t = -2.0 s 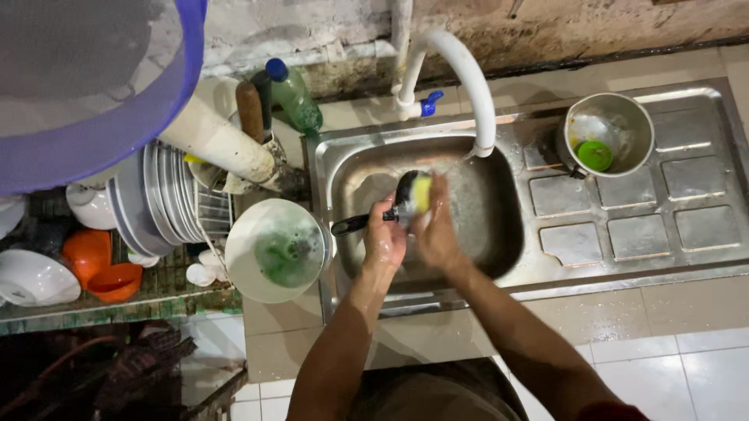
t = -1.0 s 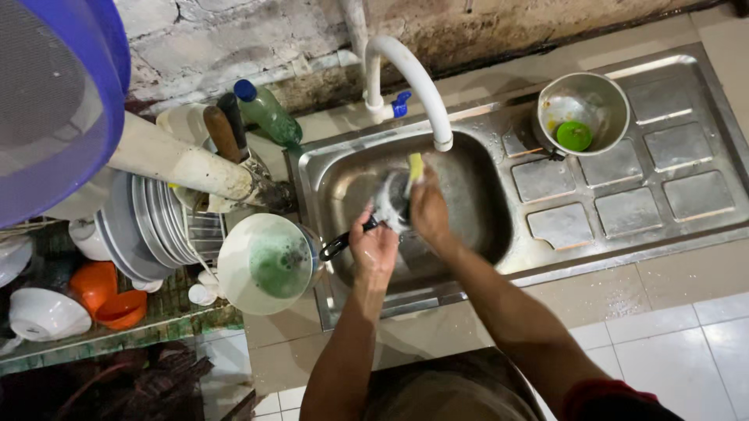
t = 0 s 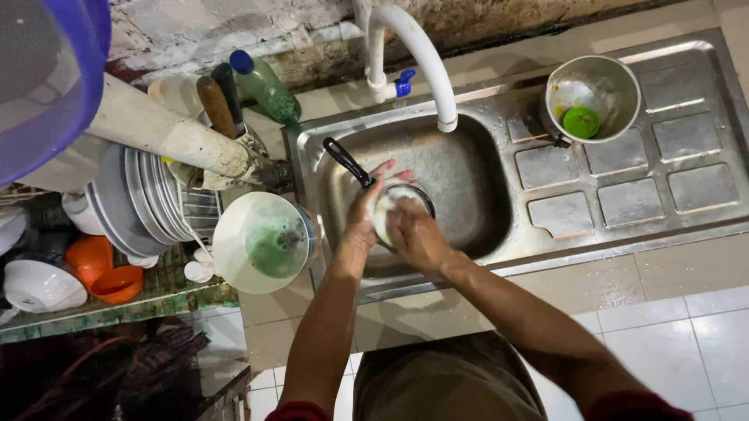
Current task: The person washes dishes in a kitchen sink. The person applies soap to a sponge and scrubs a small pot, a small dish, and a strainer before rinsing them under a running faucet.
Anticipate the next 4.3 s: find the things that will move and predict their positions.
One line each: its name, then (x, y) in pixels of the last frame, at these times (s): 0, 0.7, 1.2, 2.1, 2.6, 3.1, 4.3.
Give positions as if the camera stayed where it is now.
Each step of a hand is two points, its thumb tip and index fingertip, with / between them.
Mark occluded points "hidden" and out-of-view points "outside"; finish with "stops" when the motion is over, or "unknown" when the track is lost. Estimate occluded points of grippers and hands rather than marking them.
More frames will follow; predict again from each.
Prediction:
small black-handled pan: (401, 210) (390, 219) (359, 218) (410, 196) (426, 191) (423, 180) (424, 185)
yellow-green sponge: (391, 213) (391, 210) (357, 209) (274, 237) stops
left hand: (378, 176)/(393, 161) (373, 205)/(378, 184) (356, 204)/(367, 196) (391, 173)/(404, 171) (444, 168)/(441, 170) (415, 153)/(430, 165) (415, 151)/(427, 159)
right hand: (393, 226)/(390, 220) (394, 229)/(393, 219) (343, 226)/(344, 214) (423, 157)/(410, 159) (422, 191)/(428, 180) (409, 162)/(412, 158) (447, 162)/(434, 169)

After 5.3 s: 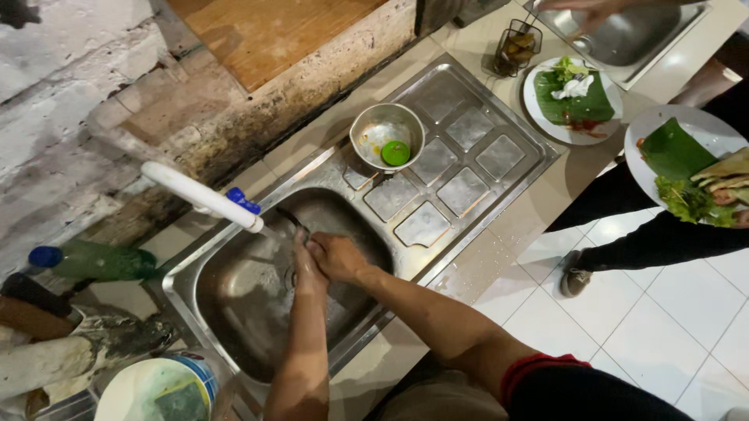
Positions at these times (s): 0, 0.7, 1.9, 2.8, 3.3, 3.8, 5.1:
small black-handled pan: (311, 249) (310, 248) (319, 285) (330, 286) (331, 288) (326, 288) (308, 297)
left hand: (302, 235)/(319, 231) (270, 245)/(293, 231) (302, 263)/(302, 265) (353, 283)/(340, 269) (354, 283)/(347, 273) (349, 288)/(340, 280) (317, 296)/(322, 299)
right hand: (310, 247)/(311, 241) (294, 258)/(293, 248) (334, 268)/(325, 245) (375, 297)/(371, 275) (377, 298)/(375, 273) (379, 300)/(378, 275) (384, 307)/(378, 293)

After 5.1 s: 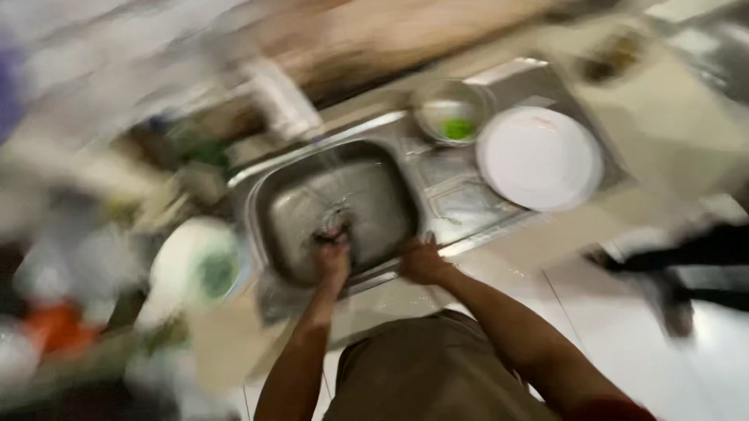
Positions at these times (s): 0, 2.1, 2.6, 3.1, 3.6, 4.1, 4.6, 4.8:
small green dish: (459, 129) (459, 129) (459, 129) (445, 162) (373, 205) (362, 212) (344, 243) (318, 259)
small metal pot: (451, 112) (451, 112) (464, 125) (450, 142) stops
blue faucet handle: (323, 117) (323, 117) (323, 117) (323, 117) (323, 117) (323, 117) (308, 127) (307, 112)
left hand: (341, 240)/(344, 244) (359, 235)/(357, 242) (365, 261)/(362, 264) (367, 258)/(359, 254) (340, 226)/(355, 223) (348, 199)/(367, 200) (330, 227)/(343, 228) (298, 246)/(314, 241)
right hand: (397, 272)/(395, 259) (499, 0)/(500, 1) (469, 147)/(476, 158) (443, 174)/(447, 145) (376, 220)/(371, 189) (355, 214)/(354, 205) (319, 139)/(307, 143) (254, 171)/(248, 165)

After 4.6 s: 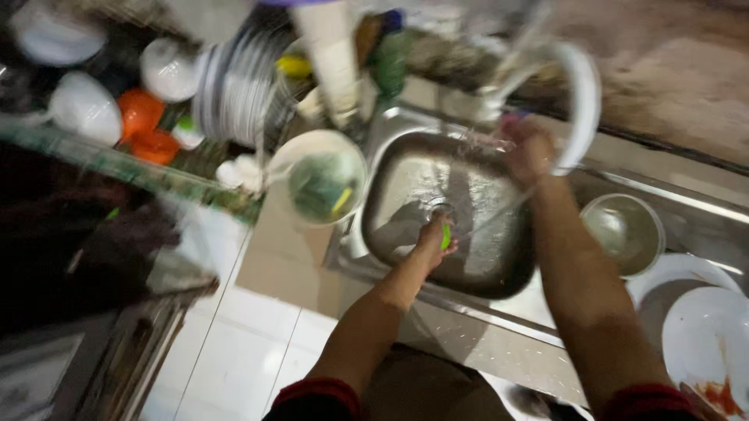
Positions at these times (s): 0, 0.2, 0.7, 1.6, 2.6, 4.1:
yellow-green sponge: (326, 193) (326, 193) (331, 156) (465, 188) (502, 176) (343, 172)
small green dish: (444, 236) (402, 232) (369, 215) (451, 208) (489, 218) hidden
blue faucet handle: (513, 120) (527, 114) stops
left hand: (443, 214)/(451, 223) (405, 210)/(419, 214) (377, 199)/(396, 197) (444, 187)/(455, 187) (458, 189)/(482, 194) (416, 183)/(431, 191)
right hand: (511, 137)/(497, 132) (448, 129)/(447, 120) (334, 172)/(323, 136) (463, 196)/(455, 197) (496, 183)/(503, 174) (400, 163)/(399, 163)

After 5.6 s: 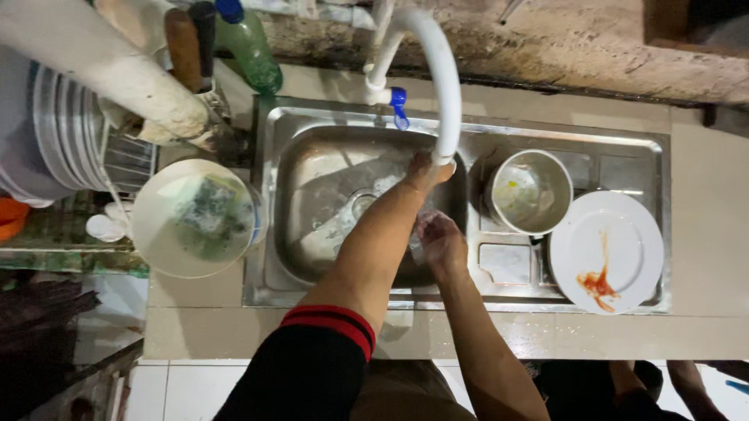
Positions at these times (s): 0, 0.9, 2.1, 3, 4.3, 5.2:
small metal pot: (530, 192) (530, 192) (530, 192) (530, 192) (539, 193) (392, 219)
left hand: (436, 144)/(442, 151) (388, 188)/(398, 191) (384, 183)/(397, 183) (392, 183)/(397, 178) (94, 220)/(91, 225) (385, 231)/(382, 234)
right hand: (442, 218)/(432, 219) (384, 183)/(382, 177) (381, 193)/(393, 184) (418, 171)/(400, 177) (496, 218)/(514, 197) (418, 196)/(410, 193)

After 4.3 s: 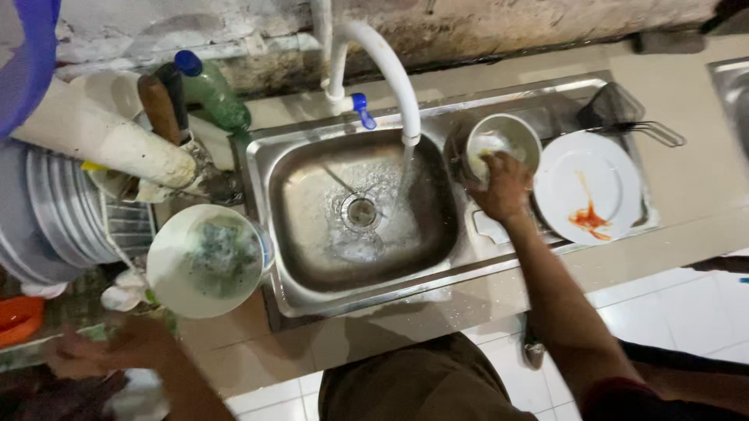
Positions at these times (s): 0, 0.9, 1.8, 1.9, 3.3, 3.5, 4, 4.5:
yellow-green sponge: (219, 248) (219, 248) (219, 248) (219, 248) (224, 239) (209, 224) (366, 168) (361, 197)
small metal pot: (502, 150) (376, 212) (370, 204) (369, 202) (360, 223) (346, 226) (349, 201) (329, 215)
left hand: (95, 268)/(92, 276) (375, 223)/(372, 228) (366, 197)/(377, 195) (368, 209)/(376, 210) (298, 234)/(308, 223) (279, 234)/(284, 223) (322, 201)/(331, 208) (289, 213)/(299, 201)
right hand: (471, 181)/(481, 159) (397, 184)/(390, 183) (380, 171)/(372, 172) (382, 171)/(380, 181) (219, 261)/(177, 254) (202, 251)/(154, 207) (342, 176)/(360, 157) (341, 216)/(348, 193)

